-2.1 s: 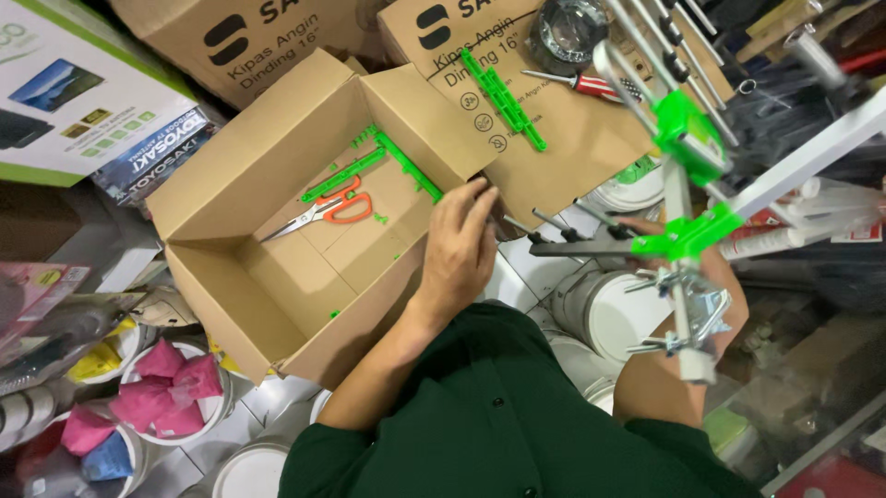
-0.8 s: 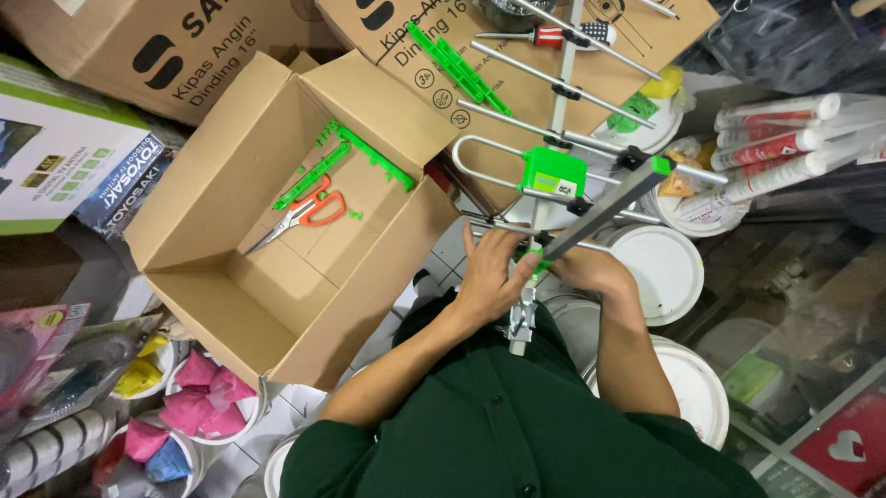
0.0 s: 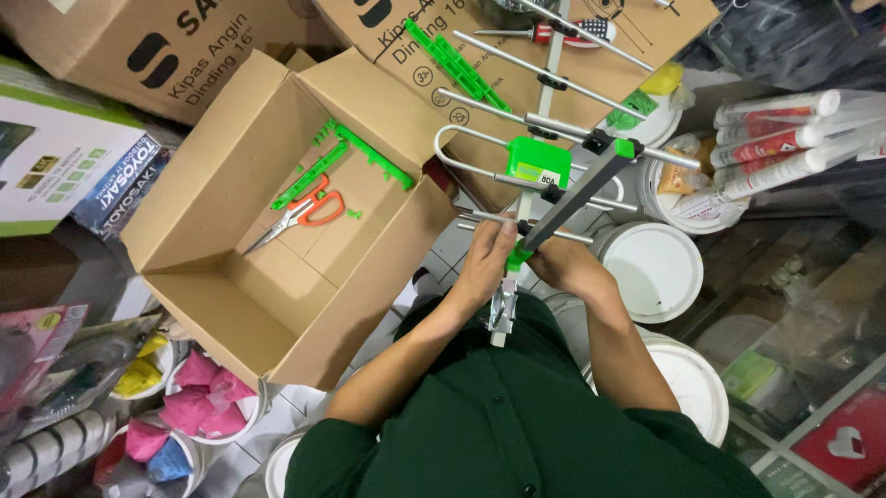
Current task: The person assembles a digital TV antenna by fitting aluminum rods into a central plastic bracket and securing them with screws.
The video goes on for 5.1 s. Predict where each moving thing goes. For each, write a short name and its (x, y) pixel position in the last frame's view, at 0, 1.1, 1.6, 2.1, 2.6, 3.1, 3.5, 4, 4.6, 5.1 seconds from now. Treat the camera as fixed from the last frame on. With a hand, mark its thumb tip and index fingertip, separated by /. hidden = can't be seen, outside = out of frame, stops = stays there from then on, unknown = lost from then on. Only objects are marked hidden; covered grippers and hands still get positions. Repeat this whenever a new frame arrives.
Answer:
aluminum TV antenna with green housing: (539, 163) (546, 176) (525, 207) (508, 226) (519, 228) (552, 218) (560, 214) (554, 212) (565, 218) (565, 232)
left hand: (509, 227)/(516, 216) (541, 249)/(530, 223) (518, 288)/(508, 254) (479, 305)/(486, 267) (497, 295)/(508, 273) (532, 283)/(544, 264) (536, 276)/(544, 259) (524, 270)/(545, 261) (529, 275)/(551, 277) (542, 289)/(552, 268)
right hand: (528, 255)/(521, 246) (523, 227)/(513, 211) (505, 260)/(497, 239) (485, 280)/(488, 266) (500, 282)/(498, 279) (530, 278)/(528, 266) (558, 281)/(546, 259) (677, 212)/(674, 201) (667, 207)/(629, 189) (682, 217)/(643, 195)

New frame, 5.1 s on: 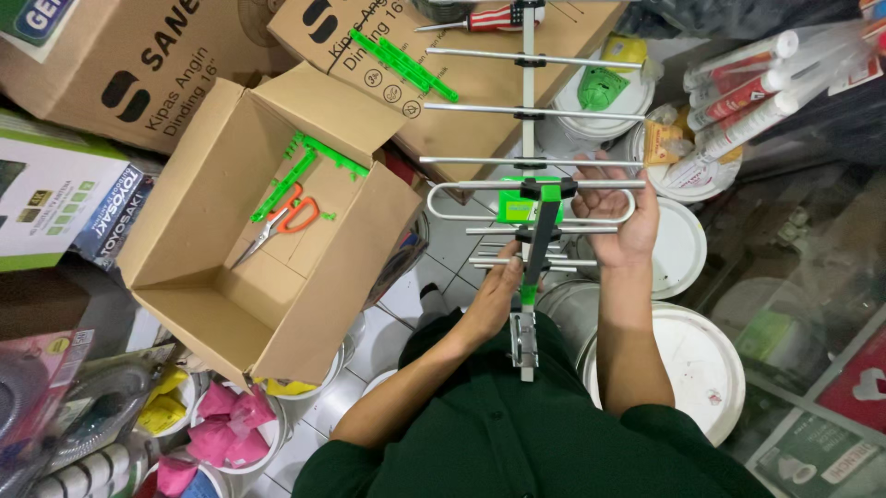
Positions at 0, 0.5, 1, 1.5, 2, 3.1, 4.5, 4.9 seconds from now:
aluminum TV antenna with green housing: (529, 202) (509, 183) (512, 187) (520, 197) (526, 196) (513, 200) (495, 184) (497, 177)
green plastic end strip: (404, 64) (404, 64) (404, 64) (404, 64) (404, 64) (404, 64) (619, 247) (601, 205)
left hand: (513, 260)/(525, 242) (491, 250)/(503, 227) (499, 252)/(507, 233) (511, 261)/(508, 236) (524, 263)/(508, 235) (501, 262)/(507, 242) (475, 235)/(502, 241) (469, 226)/(495, 245)
right hand: (643, 172)/(602, 157) (615, 162)/(582, 150) (616, 105)/(613, 90) (512, 42)/(520, 55) (507, 45)/(517, 56) (472, 107)/(479, 89) (704, 208)/(682, 192) (622, 175)/(628, 152)

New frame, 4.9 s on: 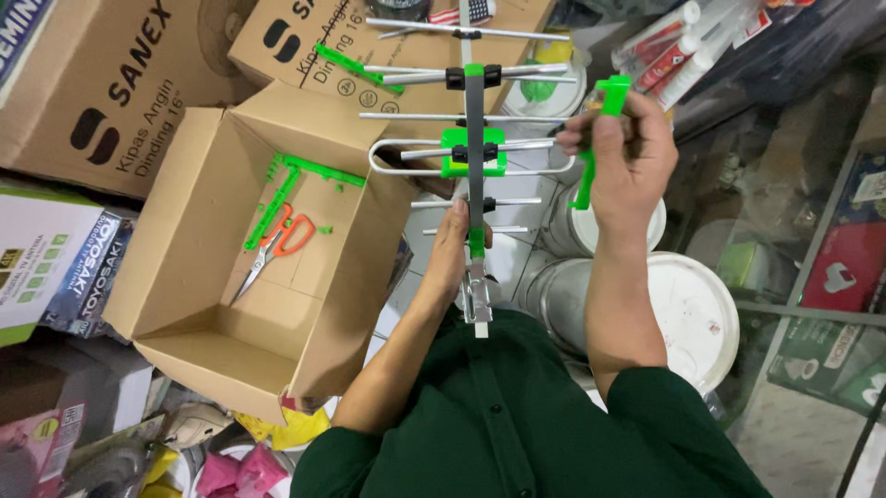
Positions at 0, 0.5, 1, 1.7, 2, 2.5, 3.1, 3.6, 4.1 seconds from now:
aluminum TV antenna with green housing: (473, 152) (480, 156) (478, 159) (480, 161) (480, 161) (479, 164) (476, 167) (479, 169) (478, 161)
green plastic end strip: (598, 142) (591, 136) (584, 145) (576, 148) (578, 147) (575, 151) (564, 157) (565, 162) (567, 152)
left hand: (456, 205)/(483, 221) (465, 207)/(494, 214) (463, 211)/(492, 210) (466, 211)/(492, 210) (465, 212)/(492, 216) (466, 214)/(491, 211) (443, 247)/(417, 223) (493, 202)/(488, 198) (494, 189)/(488, 195)
right hand: (605, 116)/(605, 95) (594, 106)/(591, 82) (587, 115)/(582, 95) (581, 129)/(570, 93) (578, 147)/(573, 115) (528, 197)/(541, 158) (526, 197)/(533, 169) (530, 197)/(536, 168) (575, 181)/(519, 180)

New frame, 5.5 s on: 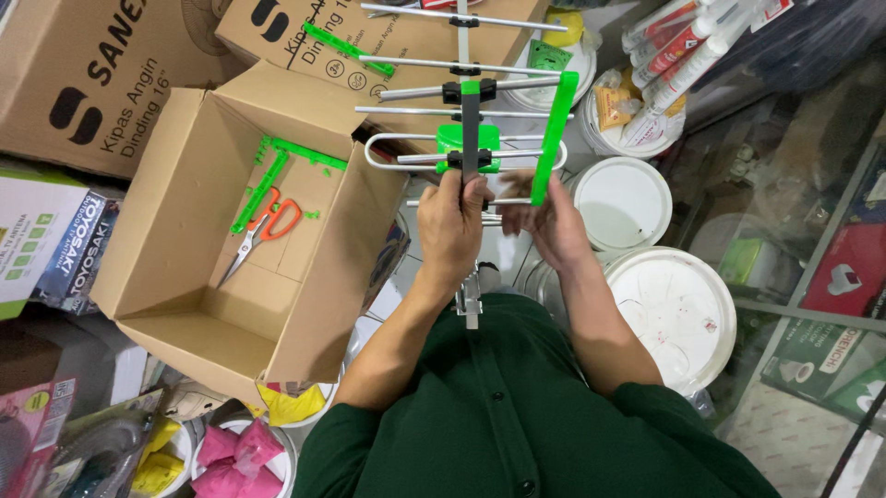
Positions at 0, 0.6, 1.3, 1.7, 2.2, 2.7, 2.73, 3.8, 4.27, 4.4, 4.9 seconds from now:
green plastic end strip: (554, 138) (559, 151) (548, 163) (546, 167) (545, 170) (547, 171) (546, 170) (543, 168) (550, 157) (546, 158) (549, 171)
left hand: (485, 179)/(479, 187) (490, 191)/(484, 198) (403, 117)/(409, 92) (428, 120)/(464, 125) (429, 122)/(464, 128) (418, 129)/(448, 132) (417, 129)/(447, 132) (409, 127)/(440, 130) (426, 129)/(455, 131) (425, 126)/(453, 128) (452, 157)/(447, 127)
right hand: (558, 171)/(507, 176) (606, 86)/(530, 81) (585, 117)/(530, 119) (573, 111)/(514, 109) (578, 118)/(516, 106) (561, 166)/(493, 198) (559, 169)/(492, 201) (567, 187)/(529, 163) (523, 166)/(567, 112) (521, 170)/(562, 112) (564, 166)/(518, 194)

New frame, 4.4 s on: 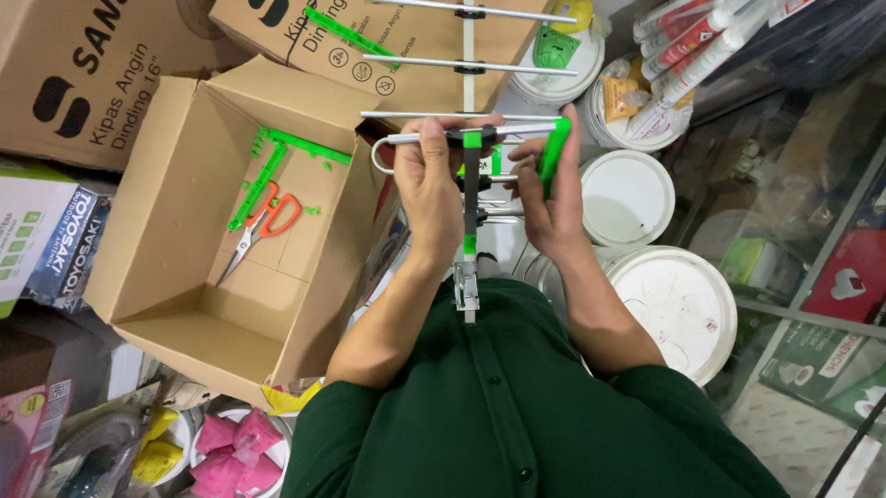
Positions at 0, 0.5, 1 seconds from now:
left hand: (428, 121)/(457, 123) (456, 154)/(451, 122) (381, 157)/(429, 162)
right hand: (525, 167)/(570, 107) (569, 162)/(521, 190) (573, 158)/(536, 197)

